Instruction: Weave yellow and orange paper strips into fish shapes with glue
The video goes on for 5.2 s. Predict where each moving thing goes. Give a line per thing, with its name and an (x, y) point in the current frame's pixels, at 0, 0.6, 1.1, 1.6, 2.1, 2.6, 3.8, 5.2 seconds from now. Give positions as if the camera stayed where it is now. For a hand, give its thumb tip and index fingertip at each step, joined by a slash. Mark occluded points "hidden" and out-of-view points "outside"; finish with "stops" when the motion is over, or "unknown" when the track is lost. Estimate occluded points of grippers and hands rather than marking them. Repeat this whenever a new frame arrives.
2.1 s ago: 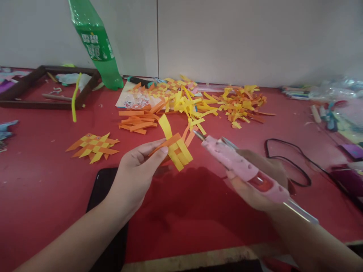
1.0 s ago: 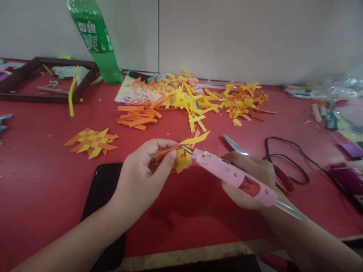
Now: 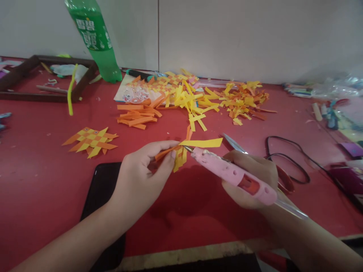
yellow and orange woven paper strips: (180, 152) (179, 152) (179, 151) (171, 138) (198, 180) (198, 180) (194, 182) (193, 189)
pink hot glue gun: (234, 175) (234, 176) (232, 175) (205, 158) (200, 151) stops
left hand: (177, 152)/(178, 147) (177, 153)/(178, 147) (176, 151)/(177, 145) (162, 136)/(160, 131) (196, 176)/(203, 173) (199, 172)/(206, 165) (198, 173)/(194, 176) (200, 192)/(194, 186)
right hand: (223, 172)/(225, 171) (226, 171)/(227, 172) (225, 172)/(226, 172) (221, 165)/(211, 153) (214, 174)/(210, 165) (207, 186)/(202, 188) (221, 182)/(210, 166) (201, 184)/(207, 191)

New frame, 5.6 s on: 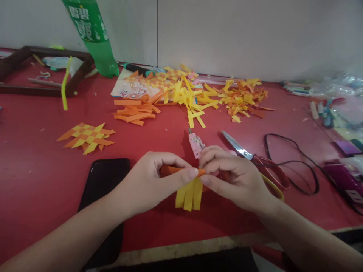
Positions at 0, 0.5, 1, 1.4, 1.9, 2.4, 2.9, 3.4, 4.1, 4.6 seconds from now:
yellow and orange woven paper strips: (189, 184) (189, 185) (192, 171) (187, 165) (186, 166) (186, 168) (188, 175) (187, 176) (190, 193) (188, 163)
left hand: (199, 173)/(192, 180) (198, 177)/(194, 183) (203, 180)/(190, 158) (195, 166)/(190, 161) (195, 166)/(188, 161) (193, 169)/(192, 158) (195, 177)/(195, 160) (188, 180)/(196, 160) (204, 198)/(203, 189) (185, 157)/(177, 143)
right hand: (198, 176)/(204, 183) (199, 179)/(206, 186) (207, 167)/(208, 172) (207, 166)/(210, 158) (189, 187)/(194, 165) (197, 174)/(196, 172) (200, 171)/(201, 172) (202, 164)/(204, 170) (214, 181)/(212, 172) (218, 172)/(223, 177)

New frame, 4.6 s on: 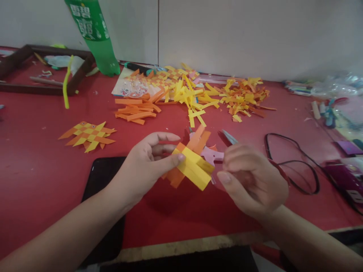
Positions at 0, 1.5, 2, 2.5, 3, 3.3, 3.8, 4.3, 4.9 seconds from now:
yellow and orange woven paper strips: (188, 162) (193, 154) (194, 153) (196, 162) (196, 168) (194, 176) (192, 170) (196, 174) (194, 174)
left hand: (185, 155)/(177, 141) (182, 152)/(185, 164) (194, 162)/(185, 158) (195, 174)/(188, 141) (190, 165)/(182, 135) (189, 166)/(182, 134) (194, 169)/(192, 161) (196, 173)/(190, 171) (203, 177)/(194, 168)
right hand: (218, 171)/(224, 175) (206, 174)/(210, 177) (193, 188)/(195, 185) (209, 163)/(222, 136) (208, 163)/(220, 134) (206, 168)/(196, 171) (200, 170)/(198, 165) (204, 169)/(208, 166) (204, 172)/(212, 173)

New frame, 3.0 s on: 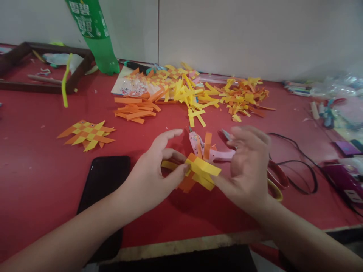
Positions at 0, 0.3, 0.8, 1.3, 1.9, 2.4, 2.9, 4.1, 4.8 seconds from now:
yellow and orange woven paper strips: (196, 168) (193, 175) (191, 170) (196, 173) (194, 173) (196, 176) (197, 175) (175, 133) (177, 138)
pink hot glue gun: (202, 150) (202, 150) (202, 150) (202, 150) (202, 150) (202, 150) (202, 150) (248, 161) (228, 166)
left hand: (190, 165)/(182, 135) (189, 165)/(182, 134) (193, 169)/(192, 161) (196, 173)/(189, 171) (202, 177)/(194, 168) (202, 175)/(192, 170) (200, 176)/(197, 168) (177, 142)/(169, 142) (172, 146)/(172, 142)
right hand: (208, 162)/(220, 133) (206, 168)/(196, 170) (200, 169)/(198, 164) (203, 168)/(207, 166) (204, 172)/(212, 173) (205, 172)/(220, 179) (207, 172)/(213, 171) (225, 157)/(220, 144) (221, 167)/(217, 163)

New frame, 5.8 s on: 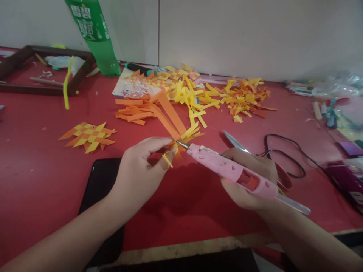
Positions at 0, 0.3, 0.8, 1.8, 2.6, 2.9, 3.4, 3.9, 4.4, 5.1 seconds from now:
yellow and orange woven paper strips: (178, 141) (177, 141) (176, 138) (172, 133) (174, 136) (198, 171) (201, 185) (203, 189) (201, 175) (198, 170)
pink hot glue gun: (233, 170) (232, 170) (231, 167) (235, 155) (205, 146) stops
left hand: (173, 150)/(174, 146) (174, 150)/(172, 142) (176, 146)/(172, 142) (170, 142)/(165, 137) (170, 138)/(162, 131) (193, 171)/(174, 162) (186, 186)/(196, 174) (191, 187)/(192, 186) (192, 177)/(193, 164) (195, 168)/(198, 165)
right hand: (224, 168)/(223, 170) (224, 167)/(225, 171) (224, 168)/(225, 171) (225, 159)/(227, 161) (220, 159)/(209, 139) (224, 153)/(216, 157) (220, 167)/(212, 172) (219, 172)/(202, 172) (214, 175)/(204, 174) (207, 188)/(198, 179)

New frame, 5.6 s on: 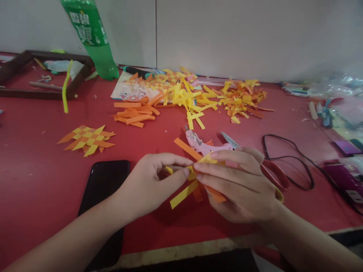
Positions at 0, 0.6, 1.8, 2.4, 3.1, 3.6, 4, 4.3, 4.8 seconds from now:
yellow and orange woven paper strips: (196, 172) (199, 182) (193, 160) (192, 162) (194, 160) (195, 162) (194, 163) (190, 156) (184, 146)
left hand: (192, 171)/(196, 169) (202, 182)/(192, 177) (190, 161)/(181, 167) (192, 164)/(185, 168) (200, 183)/(204, 172) (202, 182)/(208, 175) (201, 182)/(207, 174) (198, 177)/(201, 165) (182, 152)/(176, 154)
right hand: (207, 189)/(196, 182) (228, 206)/(200, 190) (214, 165)/(225, 157) (204, 171)/(203, 170) (204, 174)/(200, 172) (204, 172)/(205, 173) (201, 175)/(199, 176) (200, 178)/(195, 169) (231, 151)/(220, 136)

